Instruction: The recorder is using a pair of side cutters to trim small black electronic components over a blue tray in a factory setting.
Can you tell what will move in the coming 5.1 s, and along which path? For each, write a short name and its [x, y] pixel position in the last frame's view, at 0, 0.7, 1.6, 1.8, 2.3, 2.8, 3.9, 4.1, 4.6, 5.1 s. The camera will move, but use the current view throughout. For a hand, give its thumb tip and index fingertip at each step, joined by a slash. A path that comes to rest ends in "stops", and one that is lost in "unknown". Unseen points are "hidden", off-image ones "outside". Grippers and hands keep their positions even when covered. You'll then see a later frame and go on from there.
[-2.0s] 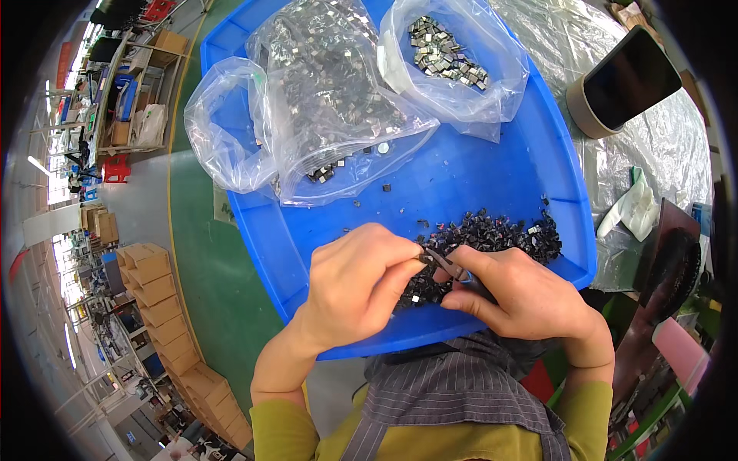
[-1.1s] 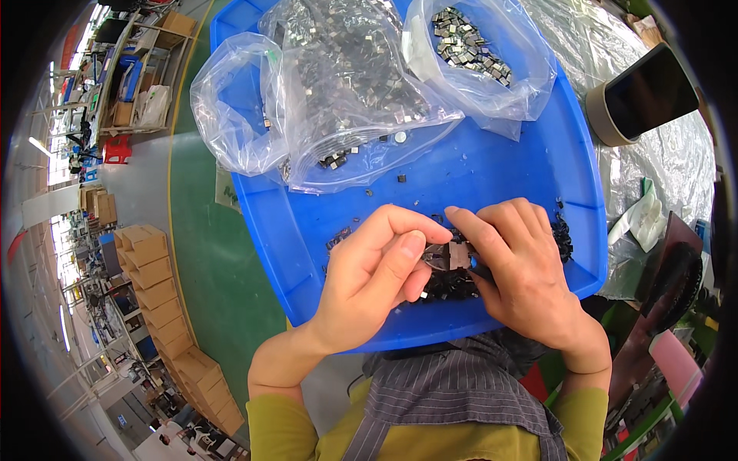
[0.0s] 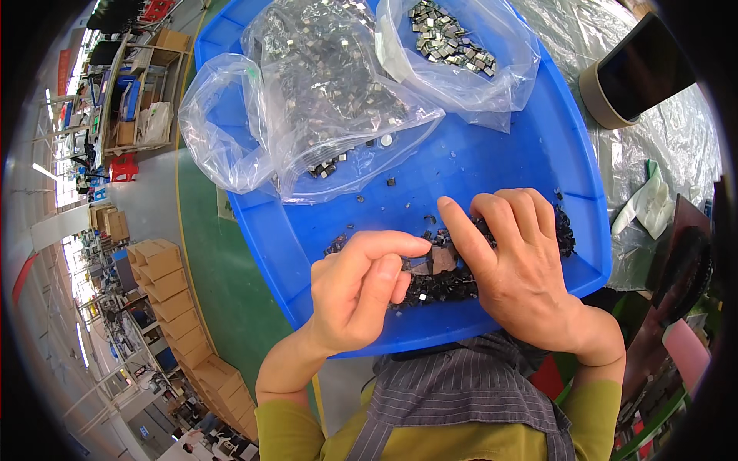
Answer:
side cutters with blue-black handles: [443, 259] [436, 263] [446, 249] [445, 245] [447, 241] [448, 252] [449, 254] [446, 252] [445, 257] [446, 257]
left hand: [385, 250]/[414, 240] [382, 249]/[408, 244] [399, 256]/[411, 222] [400, 253]/[411, 219] [405, 247]/[414, 215] [399, 259]/[412, 226] [400, 271]/[408, 230] stops
right hand: [472, 247]/[450, 204] [471, 257]/[445, 214] [464, 264]/[449, 214] [465, 260]/[449, 212] [464, 256]/[453, 215] [465, 266]/[453, 231] [476, 258]/[452, 219] [475, 251]/[454, 216] [469, 259]/[462, 245] [468, 261]/[456, 239]

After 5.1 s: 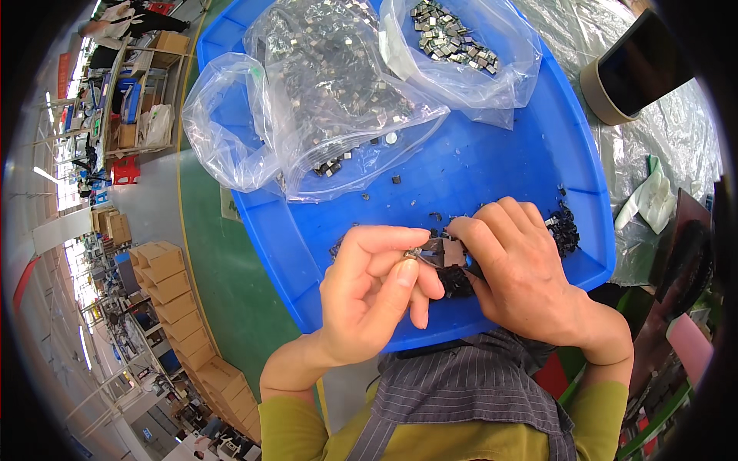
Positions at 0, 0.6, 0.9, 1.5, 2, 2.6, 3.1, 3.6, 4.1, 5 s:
side cutters with blue-black handles: [453, 254] [452, 253] [450, 261] [455, 248] [452, 252] [451, 262] [461, 255] [518, 243] [527, 236] [456, 235]
left hand: [406, 265]/[417, 231] [411, 267]/[418, 230] [411, 269]/[417, 230] [408, 265]/[417, 225] [415, 267]/[419, 225] [408, 264]/[424, 232] [409, 266]/[423, 225] [424, 244]/[428, 229] [365, 140]/[359, 126] [379, 226]/[398, 205]
right hand: [475, 257]/[463, 235] [477, 257]/[472, 245] [471, 274]/[466, 259] [481, 260]/[464, 220] [475, 256]/[471, 244] [463, 280]/[460, 252] [465, 275]/[458, 241] [502, 258]/[511, 203] [503, 253]/[511, 216] [477, 248]/[460, 206]

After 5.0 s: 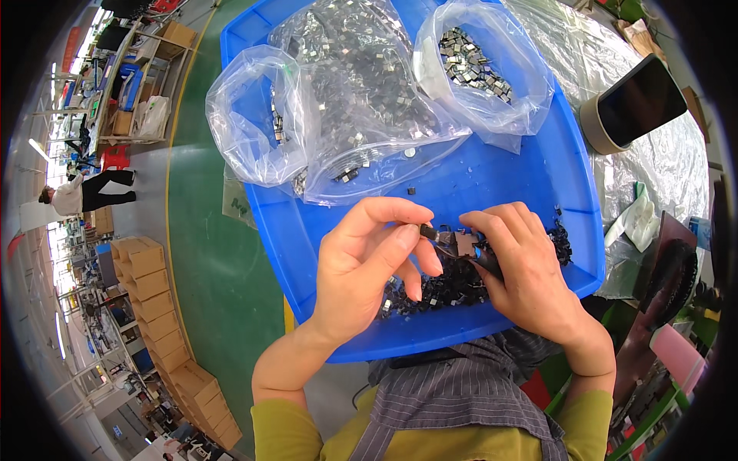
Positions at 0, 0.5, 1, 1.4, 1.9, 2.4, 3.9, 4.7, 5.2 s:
side cutters with blue-black handles: [465, 245] [488, 248] [498, 248] [497, 249] [492, 247] [493, 252] [467, 280] [464, 274] [463, 269]
small black and silver component: [428, 232] hidden hidden hidden hidden [468, 246] [440, 266] [440, 260] [441, 254]
left hand: [406, 230]/[422, 212] [449, 253]/[452, 234] [448, 249]/[461, 233] [451, 252]/[463, 236] [446, 252]/[460, 235] [458, 256]/[481, 214] [425, 266]/[419, 248] [426, 261]/[420, 246] [431, 259]/[423, 243]
right hand: [481, 259]/[471, 219] [474, 266]/[469, 215] [476, 265]/[471, 211] [476, 268]/[472, 220] [474, 268]/[471, 220] [478, 272]/[481, 246] [462, 304]/[470, 284] [461, 299]/[464, 276] [459, 298]/[460, 271]

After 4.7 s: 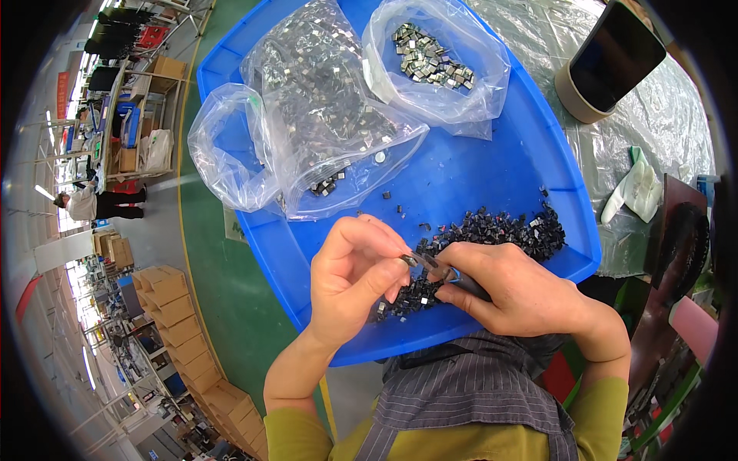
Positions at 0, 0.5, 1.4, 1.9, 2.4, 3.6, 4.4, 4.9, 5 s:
side cutters with blue-black handles: [444, 271] [444, 266] [449, 263] [446, 271] [450, 276] [447, 250] [445, 255] [443, 262] [442, 262]
left hand: [397, 262]/[387, 249] [403, 259]/[391, 246] [411, 251]/[406, 235] [404, 263]/[406, 256] [407, 268]/[411, 261] [398, 272]/[396, 236] [409, 272]/[395, 236] [407, 278]/[396, 240] [405, 279]/[396, 243]
right hand: [443, 296]/[445, 272] [441, 295]/[441, 267] [441, 297]/[452, 276] [445, 304]/[447, 273] [449, 308]/[460, 282] [456, 272]/[447, 238] [468, 256]/[448, 213] [469, 264]/[452, 232] [470, 270]/[452, 237]

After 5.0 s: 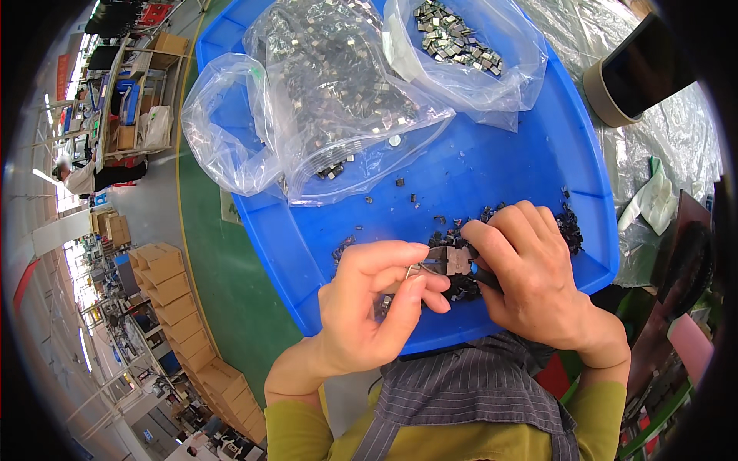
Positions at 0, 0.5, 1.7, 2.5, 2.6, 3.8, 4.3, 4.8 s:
right hand: [484, 270]/[470, 235] [477, 274]/[466, 240] [477, 283]/[473, 260] [482, 262]/[480, 243] [483, 264]/[480, 246] [485, 267]/[478, 247] [470, 288]/[468, 257] [484, 263]/[476, 244]

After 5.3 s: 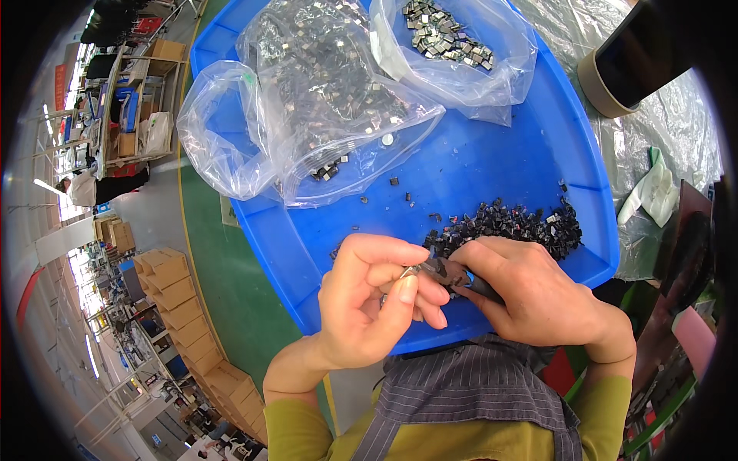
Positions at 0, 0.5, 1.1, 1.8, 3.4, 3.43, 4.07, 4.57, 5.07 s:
side cutters with blue-black handles: [455, 275] [451, 256] [452, 261] [451, 256] [459, 258] [459, 258] [454, 257] [453, 268] [453, 257]
small black and silver component: [409, 271] [407, 264] [408, 265] [408, 262] [408, 256] [407, 256] [409, 262] [407, 264] hidden
left hand: [408, 282]/[411, 242] [414, 274]/[406, 235] [416, 276]/[410, 237] [414, 274]/[406, 233] [393, 267]/[403, 230] [393, 268]/[403, 231] [402, 276]/[404, 235] [398, 275]/[406, 240] unknown
right hand: [470, 296]/[465, 269] [474, 263]/[465, 233] [478, 276]/[470, 250] [470, 270]/[462, 238] [470, 273]/[459, 237] [471, 272]/[460, 236] [477, 263]/[464, 231] [471, 284]/[463, 257] [478, 266]/[467, 230]

